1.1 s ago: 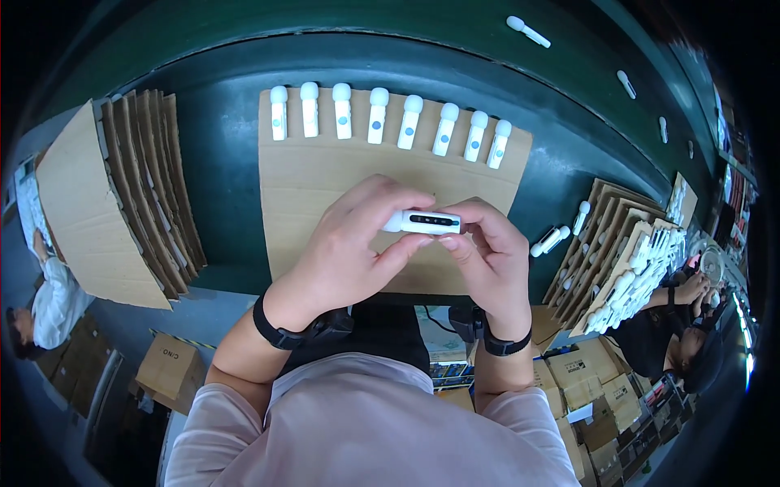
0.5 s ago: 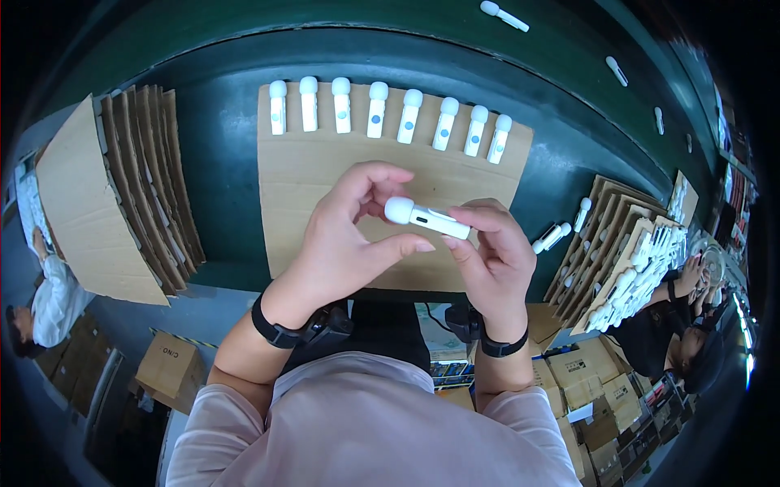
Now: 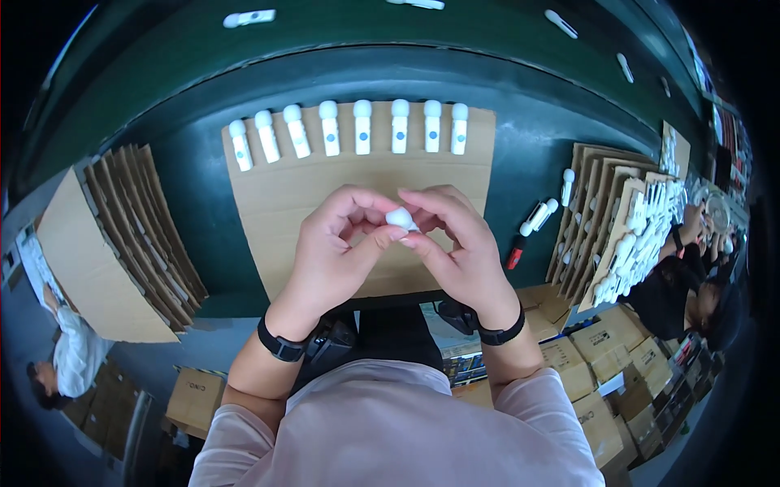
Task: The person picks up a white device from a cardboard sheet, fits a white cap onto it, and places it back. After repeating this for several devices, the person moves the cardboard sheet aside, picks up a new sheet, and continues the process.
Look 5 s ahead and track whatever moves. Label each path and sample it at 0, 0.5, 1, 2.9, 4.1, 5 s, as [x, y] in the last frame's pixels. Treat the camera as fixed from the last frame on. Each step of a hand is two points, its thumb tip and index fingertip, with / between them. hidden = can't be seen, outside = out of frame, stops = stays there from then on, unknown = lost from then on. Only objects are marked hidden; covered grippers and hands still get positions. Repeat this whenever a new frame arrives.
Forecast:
white mini wand device with rounded cap: [403, 222] [482, 146] [479, 131] [468, 131] stops
white mini wand device with rounded cap: [417, 4] [417, 4] [417, 4] [286, 254] [263, 237] [251, 199]
white mini wand device with rounded cap: [250, 18] [250, 18] [250, 18] [202, 286] [190, 269] [189, 275]
left hand: [397, 229]/[395, 205] [429, 188]/[432, 168] [254, 122]/[251, 107] [295, 268]/[278, 234] [251, 259]/[232, 232] [247, 267]/[232, 253]
right hand: [406, 237]/[408, 207] [485, 137]/[487, 125] [484, 114]/[488, 100] [319, 258]/[311, 232] [275, 234]/[272, 214] [260, 242]/[264, 228]

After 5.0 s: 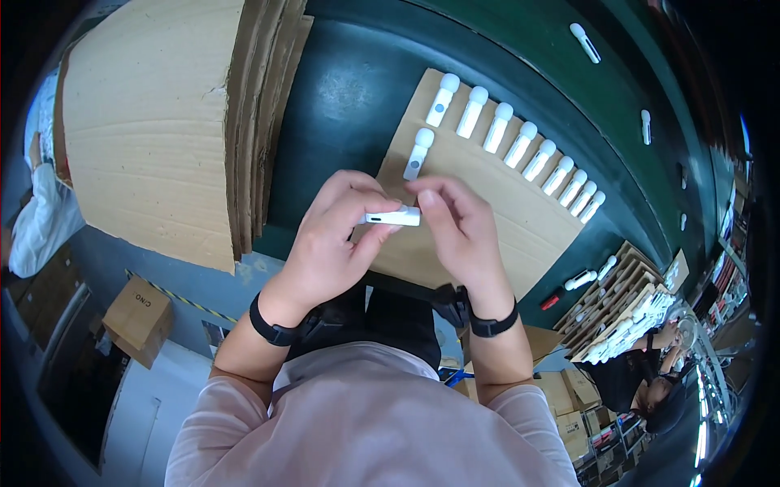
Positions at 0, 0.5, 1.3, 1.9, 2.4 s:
white mini wand device with rounded cap: [388, 217] [441, 233] [462, 243] [461, 226] [445, 193]
left hand: [391, 224]/[394, 204] [414, 244]/[419, 213] [445, 251]/[457, 229] [443, 229]/[458, 214] [413, 207]/[416, 184]
right hand: [409, 204]/[414, 190] [447, 250]/[456, 225] [464, 261]/[476, 228] [457, 259]/[471, 235] [449, 193]/[452, 174]

